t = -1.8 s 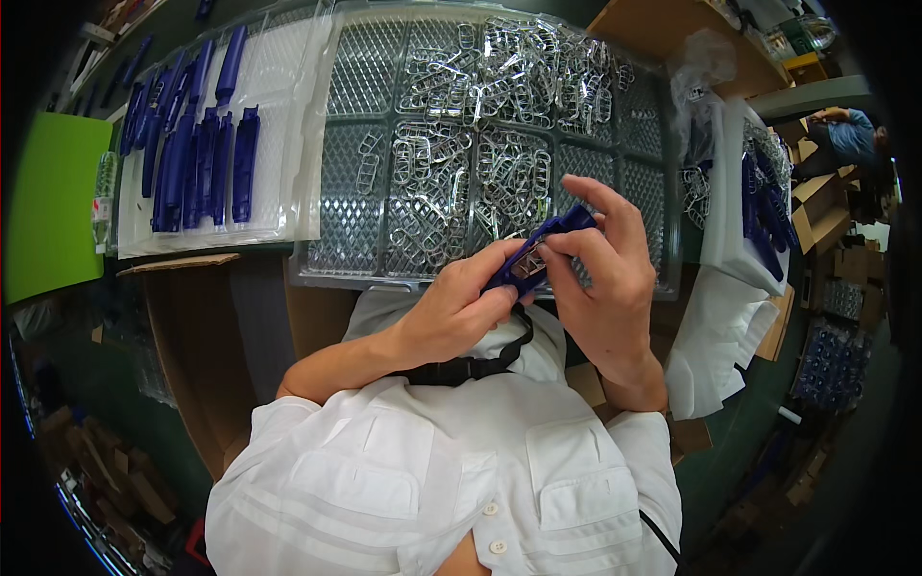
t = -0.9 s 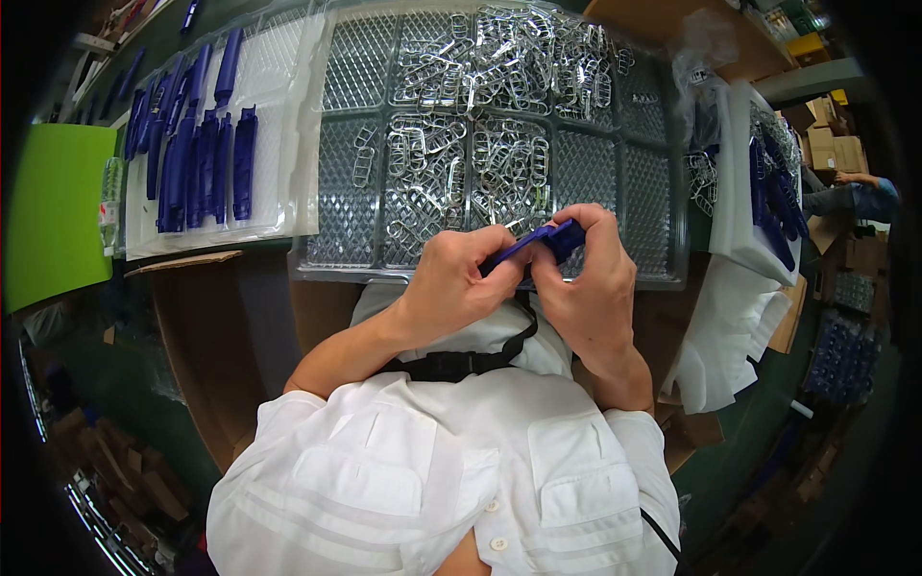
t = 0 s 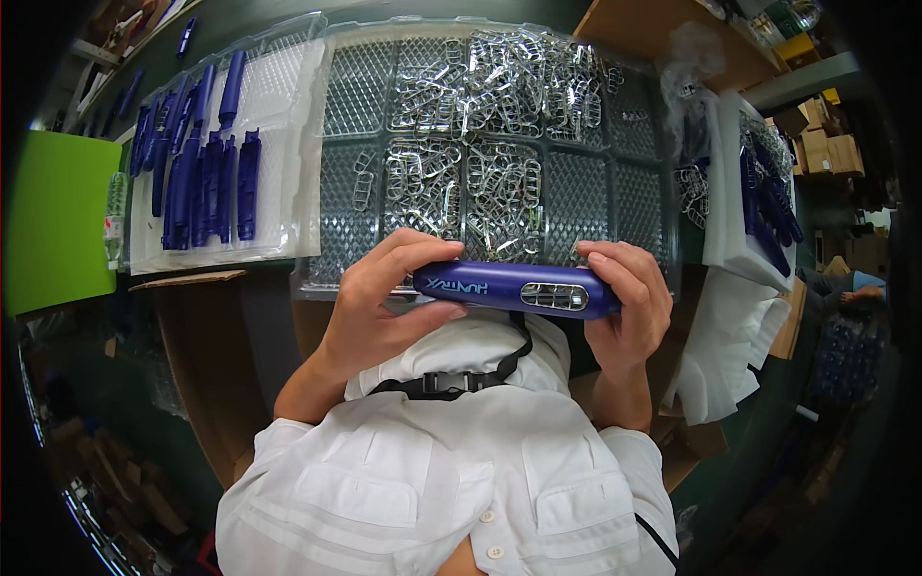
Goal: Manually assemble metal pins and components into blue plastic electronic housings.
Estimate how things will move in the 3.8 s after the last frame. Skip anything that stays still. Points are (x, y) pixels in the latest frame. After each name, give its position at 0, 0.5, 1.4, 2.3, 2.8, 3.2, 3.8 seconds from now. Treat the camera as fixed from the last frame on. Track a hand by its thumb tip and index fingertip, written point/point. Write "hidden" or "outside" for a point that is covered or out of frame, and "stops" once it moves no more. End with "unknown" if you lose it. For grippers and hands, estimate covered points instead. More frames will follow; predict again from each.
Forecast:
blue plastic housing: (516, 288) (525, 268) outside hidden hidden hidden hidden
chrome oval frame insert: (553, 297) (569, 268) hidden hidden hidden hidden hidden
blue plastic housing: hidden hidden hidden hidden hidden (315, 413) (256, 320)
chrome oval frame insert: hidden hidden hidden (545, 191) (576, 196) (582, 193) (601, 212)
left hand: (462, 308)/(462, 246) (459, 293)/(462, 230) outside (364, 407)/(364, 409) (361, 406)/(356, 402) (312, 412)/(319, 408) (231, 333)/(252, 296)
right hand: (586, 271)/(595, 252) (584, 251)/(598, 230) (558, 262)/(562, 244) (550, 196)/(551, 182) (585, 199)/(577, 192) (593, 191)/(588, 185) (618, 203)/(611, 179)

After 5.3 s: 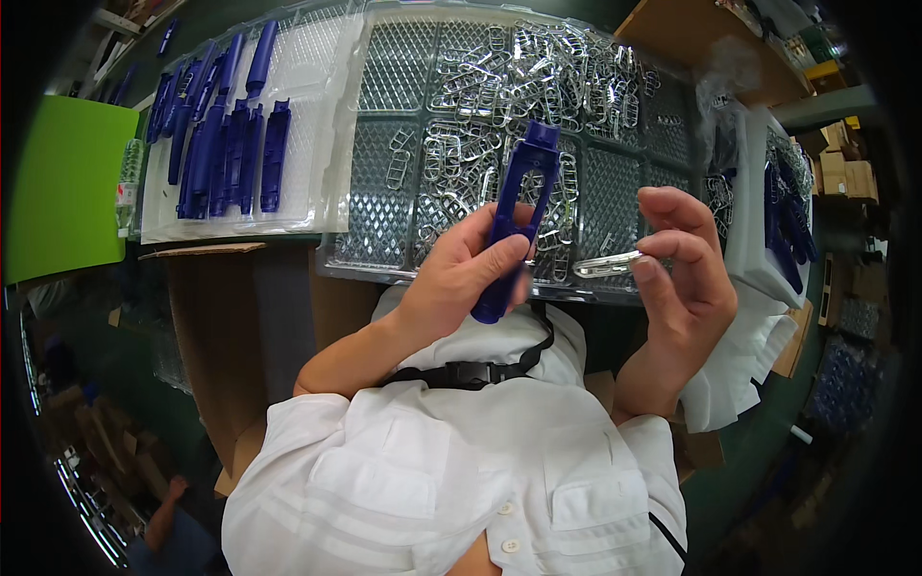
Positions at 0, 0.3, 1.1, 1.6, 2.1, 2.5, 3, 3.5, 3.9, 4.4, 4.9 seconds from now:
blue plastic housing: (517, 220) (555, 240) (550, 258) (555, 257) (546, 251) (548, 281) (533, 257) (483, 47) outside stops
chrome oval frame insert: (608, 265) (562, 250) (546, 261) (560, 263) (568, 272) (575, 280) (588, 247) (545, 14) outside hidden hidden
left hand: (512, 232)/(537, 215) (535, 271)/(552, 235) (532, 282)/(551, 262) (541, 270)/(543, 281) (529, 258)/(529, 258) (517, 305)/(528, 244) (501, 281)/(519, 215) (487, 42)/(480, 8) outside (305, 348)/(288, 336) (336, 358)/(321, 351)
right hand: (627, 256)/(642, 239) (589, 247)/(596, 232) (567, 247)/(576, 240) (570, 253)/(589, 232) (565, 242)/(584, 221) (599, 277)/(614, 239) (615, 246)/(622, 210) (655, 255)/(665, 239) (661, 280)/(667, 265) (662, 202)/(659, 183) (589, 186)/(584, 162)

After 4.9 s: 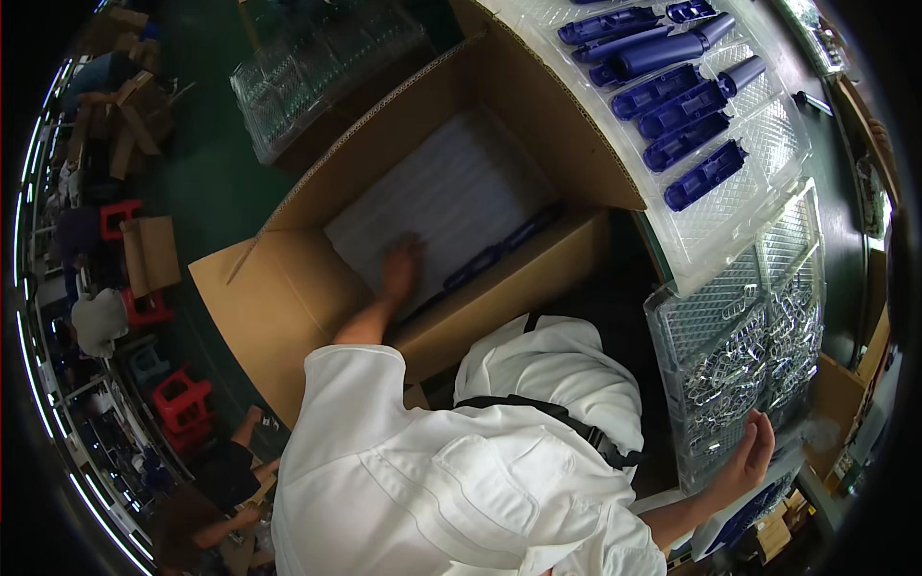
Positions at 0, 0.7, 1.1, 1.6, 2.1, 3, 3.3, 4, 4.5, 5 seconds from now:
blue plastic housing: hidden hidden hidden (469, 205) (575, 254) (725, 466) (720, 463) (726, 463) (723, 463) (720, 457)
chrome oval frame insert: hidden hidden (741, 404) (747, 404) (741, 445) (733, 487) (729, 476) (721, 462) (719, 465) (715, 457)
left hand: (424, 257)/(418, 238) (509, 227)/(513, 213) (519, 199)/(519, 196) (482, 185)/(496, 193) (559, 234)/(620, 236) (702, 483)/(724, 464) (698, 483)/(711, 464) (712, 465)/(708, 460) (712, 457)/(711, 450) (710, 452)/(706, 450)
right hand: (754, 429)/(763, 414) (731, 405)/(745, 394) (733, 411)/(749, 405) (744, 407)/(746, 409) (741, 451)/(744, 444) (735, 492)/(746, 493) (735, 478)/(745, 479) (730, 469)/(738, 477) (727, 468)/(756, 459) (728, 458)/(742, 454)

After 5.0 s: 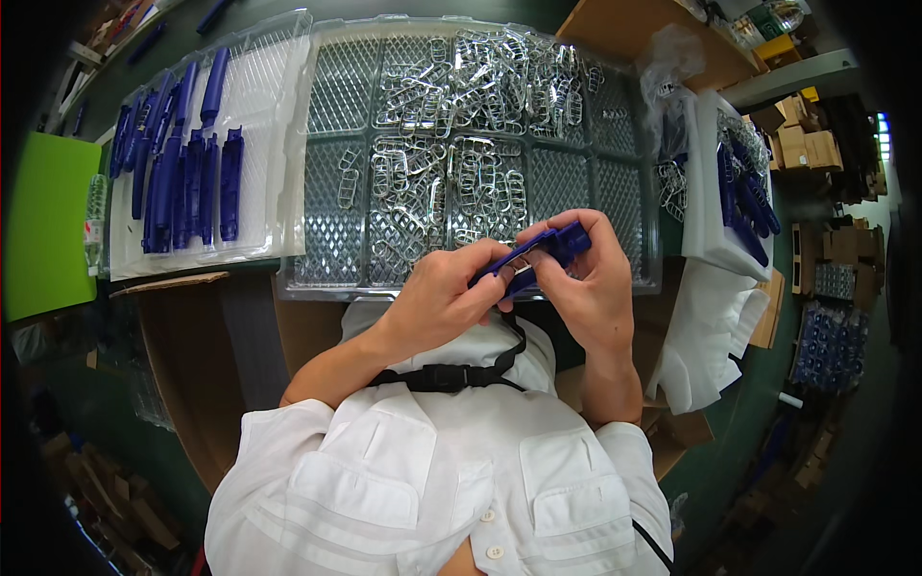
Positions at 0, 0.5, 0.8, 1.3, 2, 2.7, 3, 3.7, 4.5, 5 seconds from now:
chrome oval frame insert: (521, 268) (520, 260) (519, 247) (526, 251) (526, 260) (520, 272) (598, 254) (525, 259) (526, 265) (534, 277)
left hand: (506, 274)/(513, 272) (505, 261)/(503, 262) (507, 250)/(511, 258) (517, 268)/(519, 261) (516, 276)/(518, 267) (514, 279)/(517, 267) (508, 274)/(517, 248) (510, 284)/(528, 251) (518, 277)/(527, 276) (518, 280)/(513, 289)
right hand: (537, 248)/(551, 221) (532, 248)/(547, 224) (530, 237)/(545, 207) (549, 230)/(568, 184) (547, 259)/(557, 240) (537, 275)/(549, 263) (610, 258)/(628, 257) (550, 248)/(558, 241) (548, 255)/(555, 256) (544, 260)/(557, 241)

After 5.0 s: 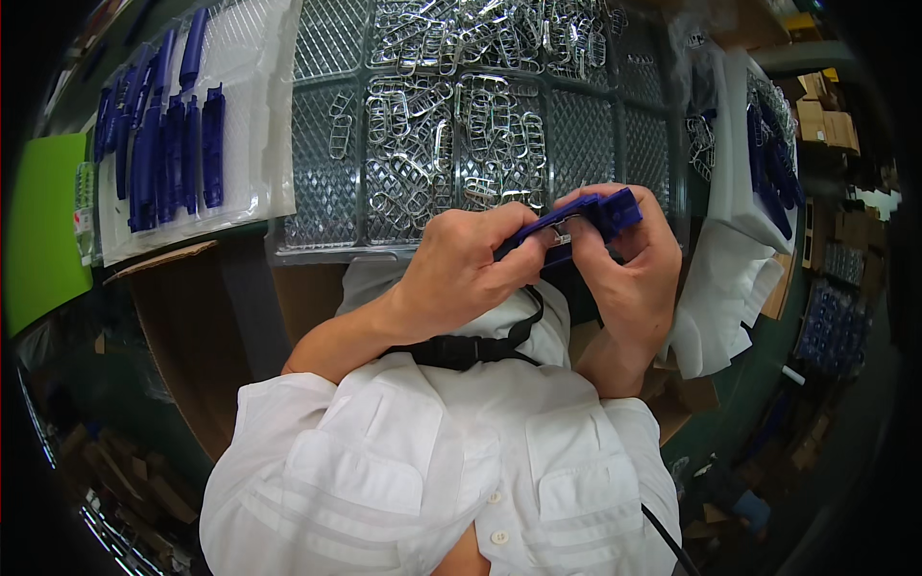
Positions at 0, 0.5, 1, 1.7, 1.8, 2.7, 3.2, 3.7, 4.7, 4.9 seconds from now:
blue plastic housing: (565, 230) (560, 208) (560, 229) (558, 212) (555, 211) (559, 218) (556, 232) (534, 248) (543, 271) (544, 273)
chrome oval frame insert: (559, 235) (553, 214) (555, 231) (552, 214) (546, 213) (554, 219) (560, 234) (567, 254) (575, 255) (571, 261)
left hand: (540, 237)/(533, 247) (536, 223)/(534, 230) (539, 233)/(540, 234) (537, 212)/(541, 222) (537, 209)/(541, 220) (529, 233)/(539, 244) (500, 258)/(535, 220) (488, 296)/(499, 217) (497, 339)/(555, 271) (488, 321)/(543, 277)
right hand: (571, 215)/(586, 193) (567, 202)/(576, 180) (568, 222)/(578, 192) (564, 202)/(580, 182) (563, 199)/(574, 176) (574, 209)/(582, 165) (573, 223)/(594, 195) (597, 223)/(616, 191) (587, 225)/(587, 184) (588, 236)/(585, 198)

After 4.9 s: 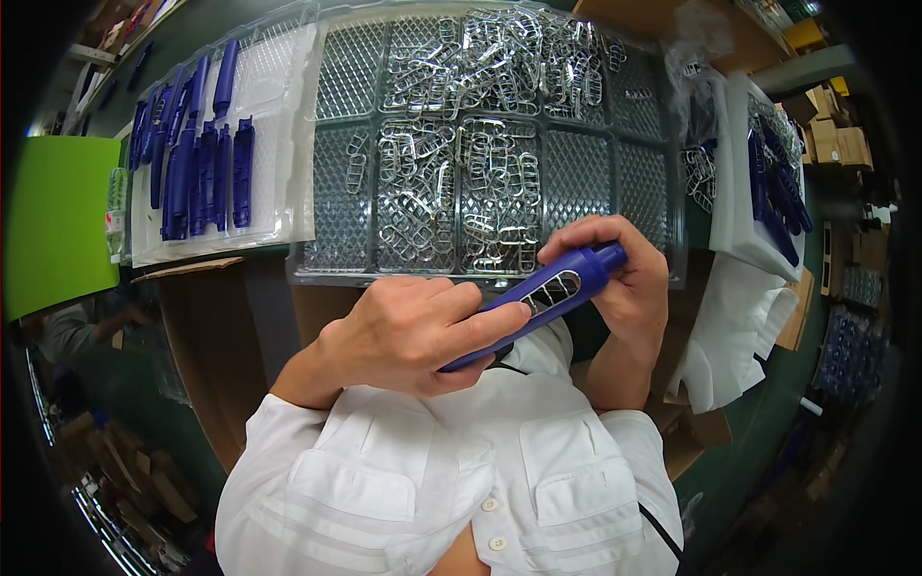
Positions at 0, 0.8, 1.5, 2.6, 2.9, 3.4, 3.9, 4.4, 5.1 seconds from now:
blue plastic housing: (533, 304) (538, 293) outside outside outside hidden hidden hidden hidden
chrome oval frame insert: (550, 292) (571, 279) outside hidden hidden hidden hidden hidden hidden
blue plastic housing: hidden hidden hidden (358, 328) (360, 322) (345, 327) (324, 313) (295, 316) (366, 283)
chrome oval frame insert: hidden hidden (585, 237) (547, 172) (561, 152) (571, 157) (543, 191) (532, 196) (571, 210)
left hand: (475, 345)/(520, 306) (487, 345)/(491, 275) outside (364, 358)/(363, 358) (361, 349)/(356, 349) (329, 338)/(328, 331) (334, 321)/(328, 312) (308, 320)/(306, 324) (337, 286)/(382, 253)
right hand: (571, 269)/(564, 234) (587, 260)/(596, 232) (596, 236)/(603, 204) (549, 177)/(544, 161) (558, 157)/(566, 150) (575, 158)/(577, 142) (555, 173)/(555, 163) (533, 200)/(534, 189) (577, 198)/(574, 175)

